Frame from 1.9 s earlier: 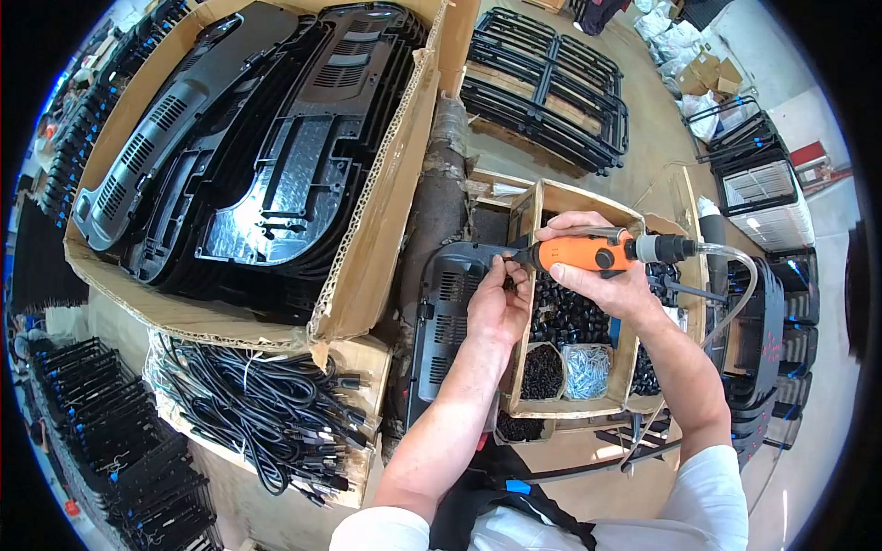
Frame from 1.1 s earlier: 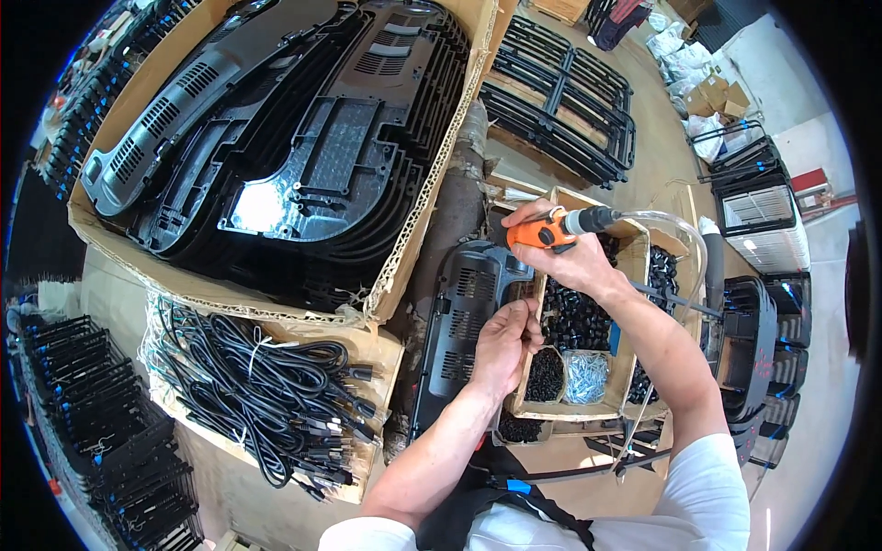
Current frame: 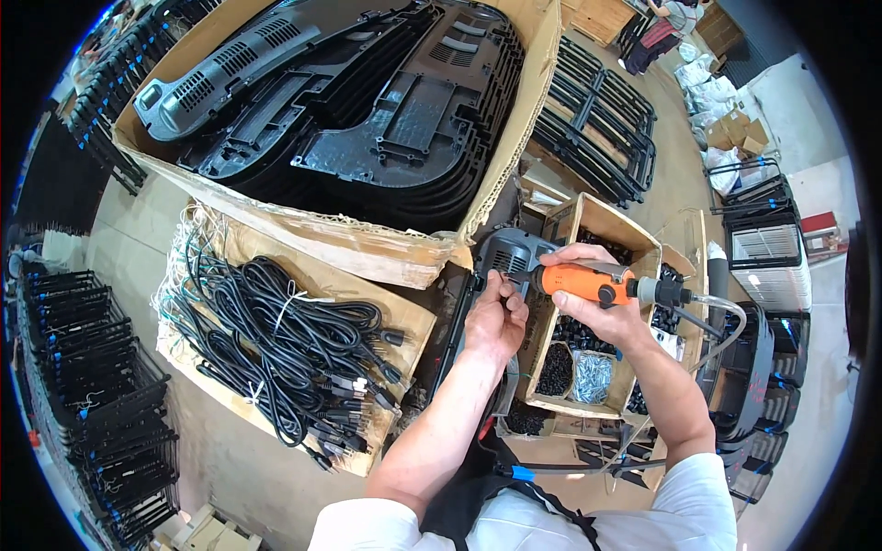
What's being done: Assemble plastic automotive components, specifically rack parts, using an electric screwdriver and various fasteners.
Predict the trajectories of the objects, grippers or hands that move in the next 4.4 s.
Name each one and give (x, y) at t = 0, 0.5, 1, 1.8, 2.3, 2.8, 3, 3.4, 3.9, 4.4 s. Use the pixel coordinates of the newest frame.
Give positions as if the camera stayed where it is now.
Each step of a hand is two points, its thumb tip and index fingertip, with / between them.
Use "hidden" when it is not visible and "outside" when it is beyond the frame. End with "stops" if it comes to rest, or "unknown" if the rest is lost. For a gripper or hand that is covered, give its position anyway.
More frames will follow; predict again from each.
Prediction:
orange power screwdriver: (593, 282) (574, 264) (537, 244) (517, 234) (664, 422) (597, 508) (576, 448) (582, 421) stops
black frame with vented plastic cover: (499, 270) (499, 270) (499, 270) (499, 270) (499, 270) (488, 342) (499, 349) (492, 352) (457, 326) (274, 458)
left hand: (488, 271)/(503, 278) (490, 262)/(503, 264) (507, 304)/(522, 303) (505, 396)/(519, 395) (532, 404)/(540, 407) (546, 461)/(522, 451) (545, 461)/(515, 456) (537, 459)/(513, 448) (509, 448)/(515, 443) (433, 542)/(442, 523)
right hand: (556, 300)/(560, 253) (541, 280)/(541, 239) (504, 265)/(505, 239) (488, 262)/(488, 237) (635, 419)/(657, 377) (591, 499)/(591, 495) (578, 442)/(573, 441) (554, 484)/(548, 487) (621, 265)/(621, 263) (805, 369)/(793, 344)

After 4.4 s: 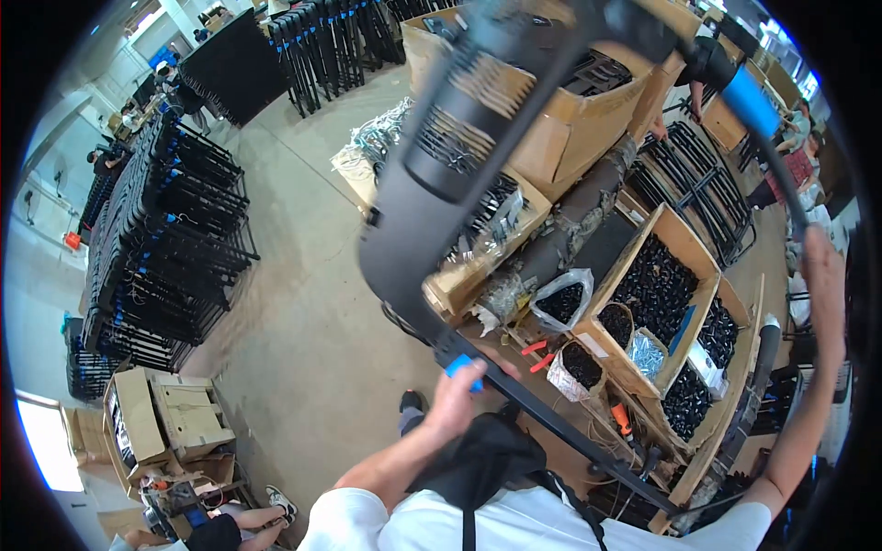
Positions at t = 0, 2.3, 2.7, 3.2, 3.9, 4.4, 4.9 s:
black frame with vented plastic cover: (441, 172) hidden hidden hidden (421, 240) (421, 240) hidden
black U-shaped frame with blue clips: hidden outside outside outside (777, 358) (726, 293) (685, 287)
left hand: (480, 364)/(495, 356) (551, 438)/(549, 428) (633, 541)/(633, 533) outside (590, 304)/(583, 304) (517, 260)/(506, 258) (511, 243)/(500, 225)
right hand: (809, 236)/(803, 245) outside outside outside/(488, 544) outside (695, 494)/(692, 490) (641, 455)/(648, 460)

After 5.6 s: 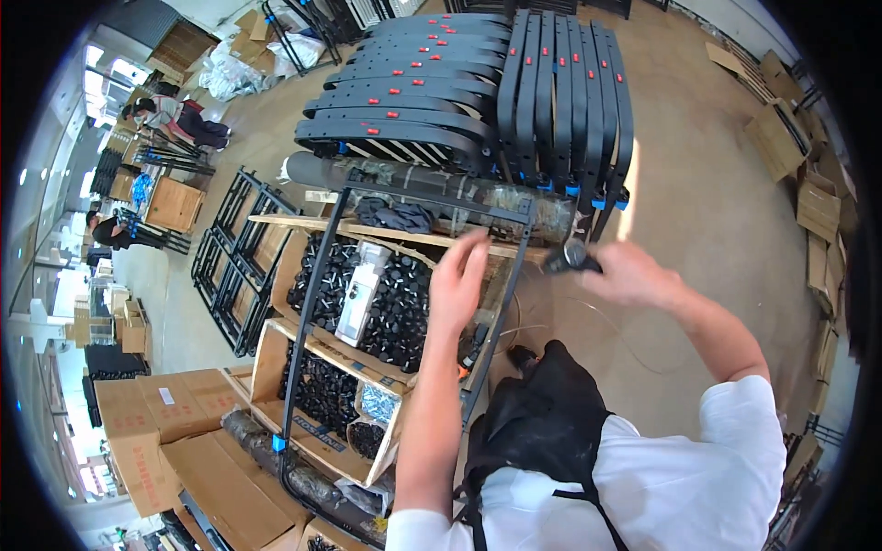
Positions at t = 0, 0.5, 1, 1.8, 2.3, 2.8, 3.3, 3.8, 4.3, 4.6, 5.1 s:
black pneumatic drill: (573, 259) (552, 204) (547, 210) (399, 162) (306, 161) (310, 165) (310, 165) (288, 173) (250, 338) (255, 337) (257, 344)
left hand: (478, 251)/(479, 238) (542, 177)/(552, 177) (541, 186)/(549, 185) (387, 137)/(398, 139) (294, 148)/(305, 147) (297, 152)/(310, 150) (297, 154)/(308, 152) (273, 168)/(285, 166) (236, 326)/(244, 322) (239, 327)/(248, 322) (243, 334)/(252, 328)
right hand: (582, 276)/(591, 269) (556, 221)/(580, 225) (555, 234)/(574, 239) (414, 182)/(437, 180) (319, 171)/(335, 168) (325, 175)/(344, 171) (327, 180)/(335, 177) (305, 196)/(318, 187) (263, 345)/(277, 335) (269, 345)/(281, 333) (271, 351)/(287, 340)

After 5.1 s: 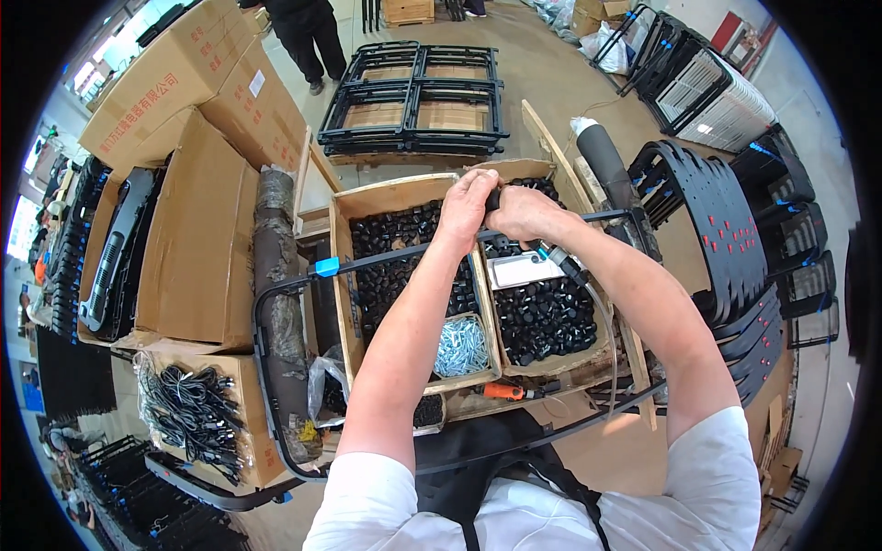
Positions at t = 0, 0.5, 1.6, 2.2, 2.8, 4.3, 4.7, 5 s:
black pneumatic drill: (493, 200) (496, 199) (564, 469) (556, 465) (569, 468) (357, 344) (355, 337) (357, 334)
left hand: (493, 174)/(502, 182) (496, 170)/(504, 174) (578, 456)/(579, 451) (569, 454)/(570, 451) (585, 459)/(585, 456) (343, 314)/(347, 326) (343, 308)/(342, 321) (345, 307)/(337, 317)
right hand: (497, 222)/(514, 234) (504, 224)/(506, 223) (561, 487)/(577, 485) (555, 483)/(564, 473) (566, 480)/(577, 461) (365, 361)/(360, 327) (364, 357)/(360, 315) (357, 358)/(359, 309)

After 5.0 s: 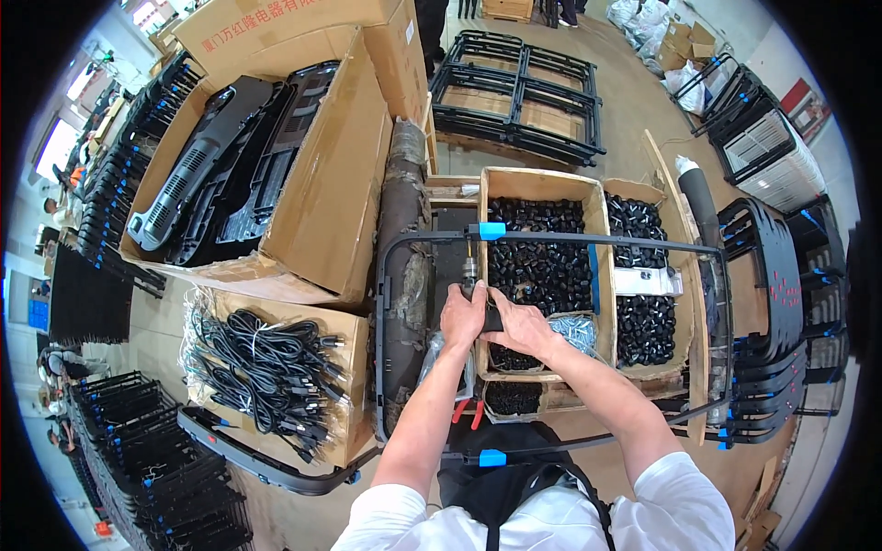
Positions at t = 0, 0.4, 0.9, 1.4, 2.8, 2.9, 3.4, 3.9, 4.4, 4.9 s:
black pneumatic drill: (485, 313) (484, 310) (483, 312) (490, 322) (503, 310) (501, 310) (502, 315) (502, 319) (520, 454) (482, 494)
left hand: (480, 283)/(459, 291) (480, 278)/(454, 282) (480, 284)/(453, 291) (490, 295)/(463, 299) (503, 281)/(474, 283) (502, 280)/(474, 282) (504, 285)/(475, 287) (504, 291)/(475, 292) (515, 427)/(512, 427) (475, 478)/(478, 477)
right hand: (484, 337)/(494, 288) (486, 333)/(489, 297) (486, 337)/(489, 308) (496, 345)/(500, 312) (506, 328)/(513, 287) (507, 329)/(510, 294) (506, 333)/(506, 304) (506, 341)/(506, 308) (529, 473)/(529, 446) (494, 513)/(492, 489)

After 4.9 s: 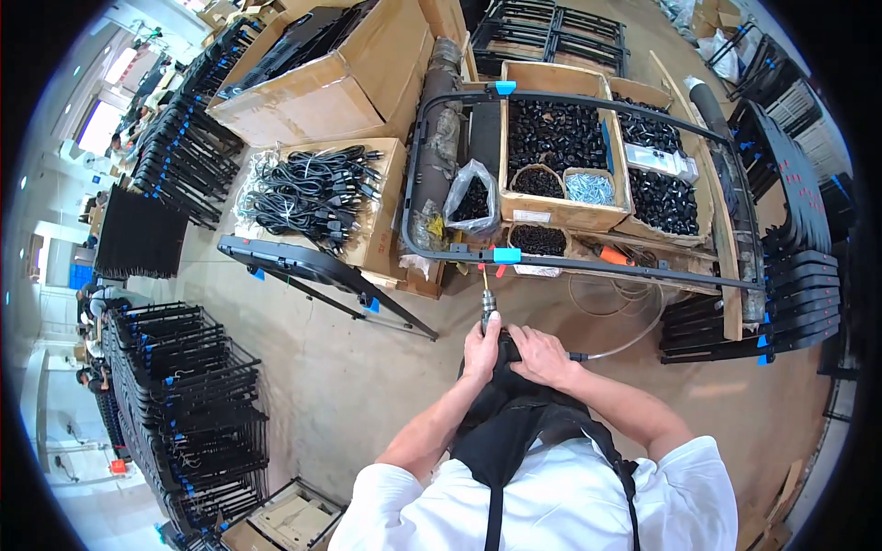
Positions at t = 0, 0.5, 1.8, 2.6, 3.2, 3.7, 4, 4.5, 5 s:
left hand: (494, 313)/(499, 323) (494, 310)/(494, 325) (493, 296)/(488, 306) (491, 306)/(482, 319) (510, 307)/(500, 318) (511, 300)/(496, 310) (508, 295)/(492, 306) (510, 301)/(497, 310) (508, 315)/(500, 324)
right hand: (513, 366)/(512, 329) (501, 362)/(509, 325) (500, 352)/(505, 319) (496, 359)/(500, 334) (516, 359)/(524, 328) (515, 353)/(526, 314) (513, 351)/(521, 309) (514, 352)/(514, 324) (513, 364)/(515, 341)

